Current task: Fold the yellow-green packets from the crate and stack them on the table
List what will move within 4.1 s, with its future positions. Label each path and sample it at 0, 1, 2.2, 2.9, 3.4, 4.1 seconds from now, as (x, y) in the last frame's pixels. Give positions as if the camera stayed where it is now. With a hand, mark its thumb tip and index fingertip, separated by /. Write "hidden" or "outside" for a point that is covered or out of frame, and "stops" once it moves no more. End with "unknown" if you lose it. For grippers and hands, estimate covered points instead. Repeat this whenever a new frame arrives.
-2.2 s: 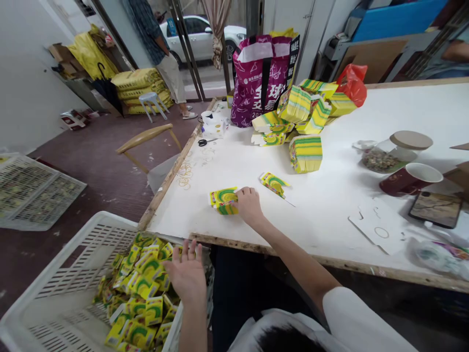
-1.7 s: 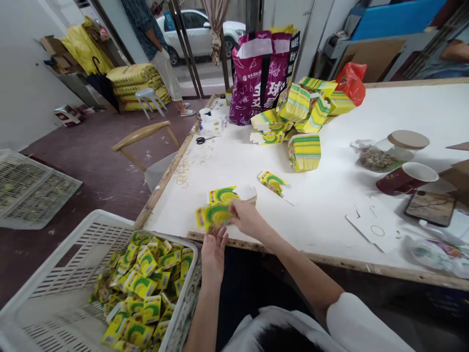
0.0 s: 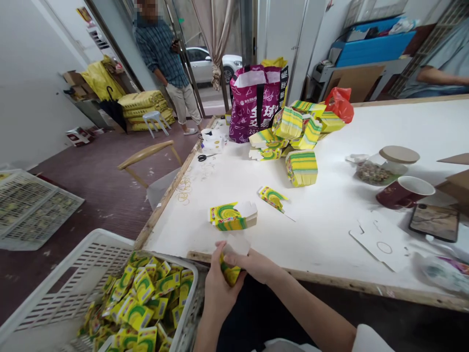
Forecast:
yellow-green paper carton: (232, 266) (222, 268) hidden hidden hidden hidden
yellow-green paper carton: (229, 212) (229, 212) (226, 210) (208, 258) (213, 266) (217, 259)
left hand: (241, 272)/(221, 246) (232, 278)/(223, 256) (187, 260)/(194, 254) (199, 260)/(201, 254) (224, 278)/(208, 248) unknown
right hand: (223, 256)/(219, 239) (231, 270)/(223, 267) (235, 217)/(236, 211) (216, 264)/(219, 258) (225, 264)/(218, 270) (219, 268)/(209, 243)

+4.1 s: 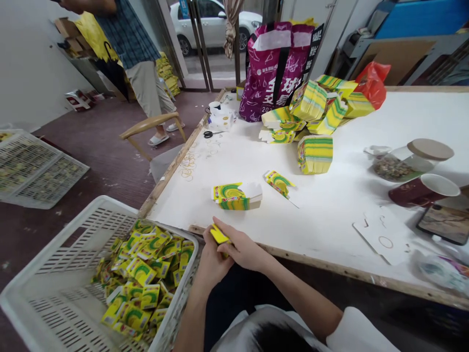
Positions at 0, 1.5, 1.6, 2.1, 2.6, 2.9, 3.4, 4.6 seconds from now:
yellow-green paper carton: (232, 192) (230, 193) (215, 219) (215, 237) (217, 244) (223, 244) (218, 245) (226, 240)
right hand: (220, 244)/(211, 220) (237, 201)/(239, 194) (227, 226)/(231, 218) (222, 238)/(224, 235) (227, 240)/(218, 233) (224, 227)/(218, 215) (226, 242)/(211, 224) (227, 247)/(218, 223)

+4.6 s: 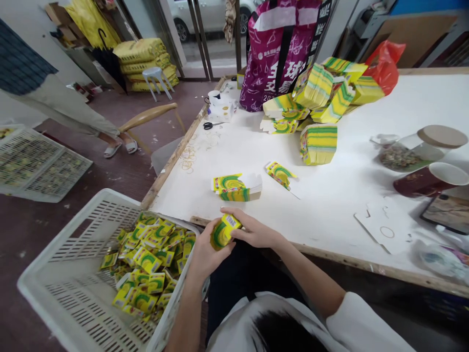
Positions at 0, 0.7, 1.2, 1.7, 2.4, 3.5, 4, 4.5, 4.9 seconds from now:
yellow-green paper carton: (232, 182) (232, 182) (232, 182) (231, 183) (192, 237) (228, 235) (223, 227) (223, 226) hidden
left hand: (231, 243)/(223, 220) (227, 230)/(219, 211) (233, 233)/(224, 214) (179, 234)/(138, 233) (176, 233)/(196, 230) (234, 238)/(219, 219) (229, 235)/(216, 219) (229, 232)/(219, 217) (151, 248)/(171, 231)
right hand: (227, 237)/(218, 214) (229, 219)/(221, 199) (223, 226)/(225, 210) (240, 188)/(242, 183) (203, 271)/(209, 237) (221, 224)/(216, 217) (233, 224)/(220, 209) (228, 230)/(223, 209) (237, 188)/(239, 181)

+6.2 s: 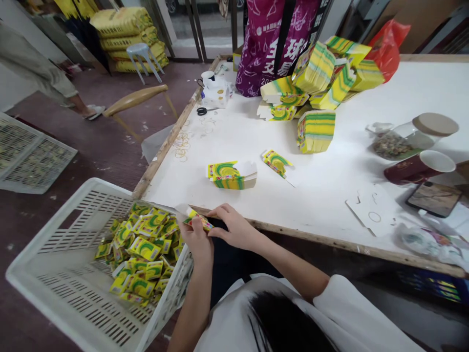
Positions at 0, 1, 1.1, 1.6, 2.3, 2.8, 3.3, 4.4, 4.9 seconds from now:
yellow-green paper carton: (195, 220) (202, 224) (208, 225) (218, 206) (221, 223) (217, 221) (176, 217) hidden hidden
yellow-green paper carton: (226, 170) (226, 170) (226, 170) (226, 170) (226, 170) (226, 170) (226, 170) (198, 219) (213, 218)
left hand: (196, 214)/(192, 213) (208, 217)/(199, 210) (205, 215)/(201, 212) (200, 228)/(175, 198) (230, 230)/(217, 211) (224, 229)/(215, 213) (192, 220)/(182, 209) (191, 223)/(198, 209) (219, 234)/(201, 200)
right hand: (208, 232)/(207, 221) (209, 244)/(198, 221) (212, 235)/(203, 221) (230, 206)/(219, 206) (220, 212)/(212, 197) (225, 220)/(212, 207) (219, 206)/(220, 180) (209, 234)/(213, 218) (225, 220)/(215, 227)

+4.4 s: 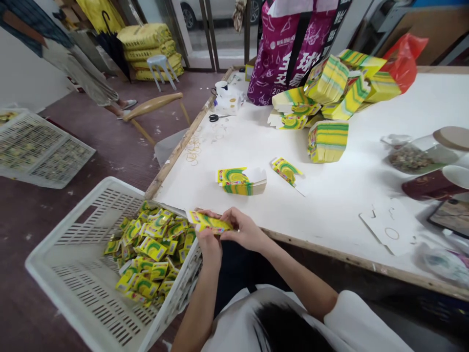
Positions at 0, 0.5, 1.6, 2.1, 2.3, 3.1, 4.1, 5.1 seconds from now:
yellow-green paper carton: (210, 223) (224, 222) (222, 224) (222, 225) (223, 228) hidden hidden hidden
yellow-green paper carton: (236, 176) (236, 176) (236, 176) (236, 176) (236, 176) (236, 175) (201, 225) (227, 227)
left hand: (202, 226)/(208, 213) (229, 240)/(211, 204) (231, 231)/(215, 209) (229, 237)/(222, 216) (232, 236)/(223, 215) (200, 219)/(201, 215) (193, 216)/(208, 212) (244, 236)/(229, 212)
right hand: (218, 239)/(223, 223) (234, 226)/(224, 232) (232, 223)/(217, 207) (230, 231)/(222, 225) (227, 231)/(221, 204) (242, 181)/(245, 176) (220, 240)/(221, 236) (235, 218)/(244, 191)

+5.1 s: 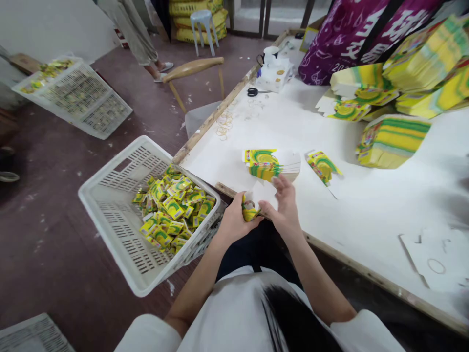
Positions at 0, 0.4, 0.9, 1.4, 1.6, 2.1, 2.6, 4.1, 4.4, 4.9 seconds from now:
yellow-green paper carton: (251, 206) (253, 208) (248, 204) (254, 200) (231, 196) hidden hidden hidden hidden hidden
yellow-green paper carton: (265, 157) (265, 157) (265, 157) (265, 157) (265, 157) (267, 156) (225, 200) (249, 201) (252, 203) hidden
left hand: (263, 219)/(253, 193) (260, 221)/(253, 198) (249, 218)/(247, 197) (253, 213)/(246, 193) (239, 205)/(227, 191) (232, 199)/(208, 183) (208, 192)/(227, 190) (248, 211)/(242, 193) (251, 214)/(247, 196) (220, 196)/(217, 189)
right hand: (261, 200)/(276, 175) (253, 209)/(250, 187) (258, 211)/(247, 202) (254, 199)/(250, 182) (247, 192)/(249, 170) (274, 166)/(277, 160) (230, 226)/(236, 205) (256, 203)/(249, 185) (254, 214)/(248, 206) (272, 163)/(276, 159)

